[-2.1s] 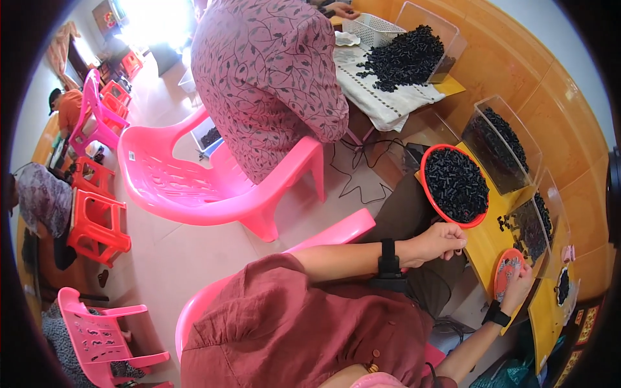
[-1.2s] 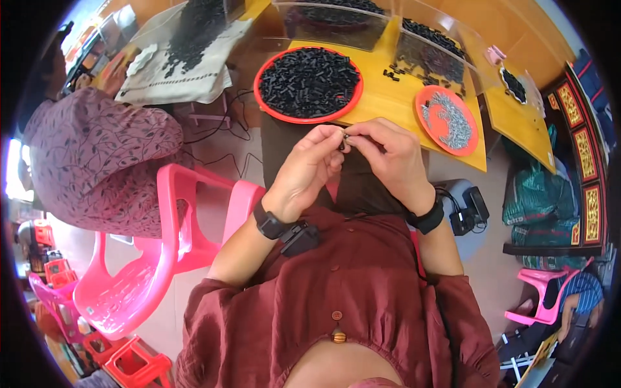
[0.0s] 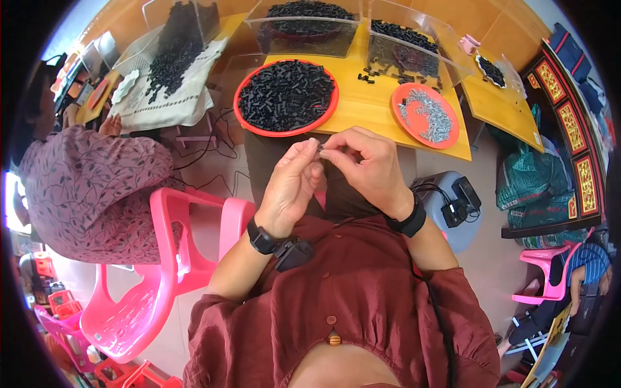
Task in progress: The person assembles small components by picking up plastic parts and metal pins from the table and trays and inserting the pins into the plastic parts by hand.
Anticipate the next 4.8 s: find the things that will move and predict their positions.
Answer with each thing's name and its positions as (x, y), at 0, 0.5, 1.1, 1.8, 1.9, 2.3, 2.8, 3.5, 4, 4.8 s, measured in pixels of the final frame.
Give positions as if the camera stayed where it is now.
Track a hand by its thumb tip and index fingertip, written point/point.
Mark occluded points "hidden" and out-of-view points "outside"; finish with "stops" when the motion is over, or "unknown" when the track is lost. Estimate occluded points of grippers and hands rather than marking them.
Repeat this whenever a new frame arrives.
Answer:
small black plastic cap: (319, 148) (308, 142) (309, 145) (311, 147) (312, 146) (317, 151) (333, 143) (340, 144) (308, 141) (306, 139)
black plastic tube part: hidden hidden hidden (362, 83) (357, 82) (349, 98) (331, 137) (338, 138) (313, 141) (313, 141)
left hand: (308, 142)/(312, 145) (297, 136)/(303, 139) (298, 137)/(305, 140) (300, 139)/(307, 142) (300, 139)/(307, 142) (307, 141)/(316, 137) (321, 136)/(330, 138) (332, 133)/(338, 135) (296, 129)/(301, 135) (292, 132)/(299, 127)
right hand: (330, 153)/(335, 148) (383, 95)/(382, 93) (377, 81)/(368, 75) (365, 86)/(369, 84) (359, 89)/(366, 84) (342, 103)/(346, 103) (334, 135)/(334, 130) (348, 136)/(345, 128) (324, 147)/(324, 136) (323, 149)/(326, 141)

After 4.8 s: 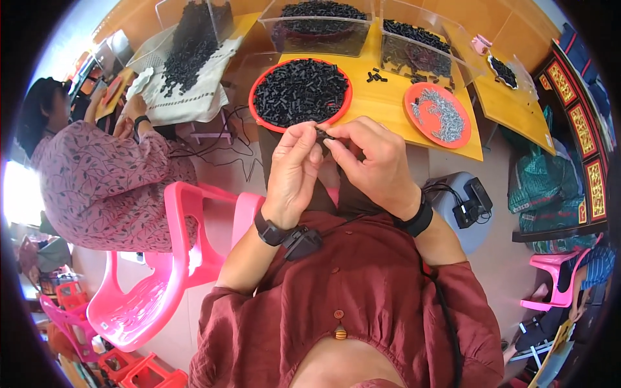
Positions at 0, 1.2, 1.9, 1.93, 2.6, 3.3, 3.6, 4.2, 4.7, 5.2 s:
left hand: (306, 129)/(313, 123) (309, 131)/(309, 122) (342, 136)/(346, 130) (344, 135)/(350, 132) (361, 141)/(369, 154) (360, 151)/(373, 169) (349, 155)/(357, 179) (347, 159)/(359, 184) (289, 385)/(386, 346) (257, 383)/(338, 364)
right hand: (336, 145)/(338, 137) (331, 142)/(335, 135) (350, 153)/(347, 128) (352, 152)/(349, 126) (362, 155)/(376, 141) (366, 178)/(373, 170) (397, 168)/(409, 162) (429, 143)/(439, 137) (461, 170)/(467, 165) (459, 160)/(464, 159)

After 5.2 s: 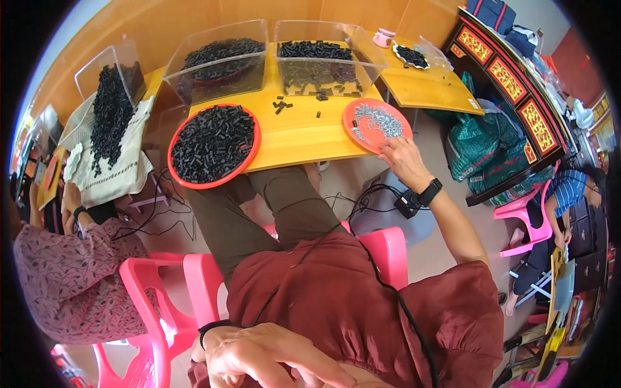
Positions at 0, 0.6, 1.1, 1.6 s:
left hand: outside (334, 374)/(344, 357) outside/(357, 379) (337, 362)/(357, 338)
right hand: (384, 158)/(388, 155) (372, 157)/(375, 144) (342, 126)/(344, 105) (318, 104)/(329, 91)

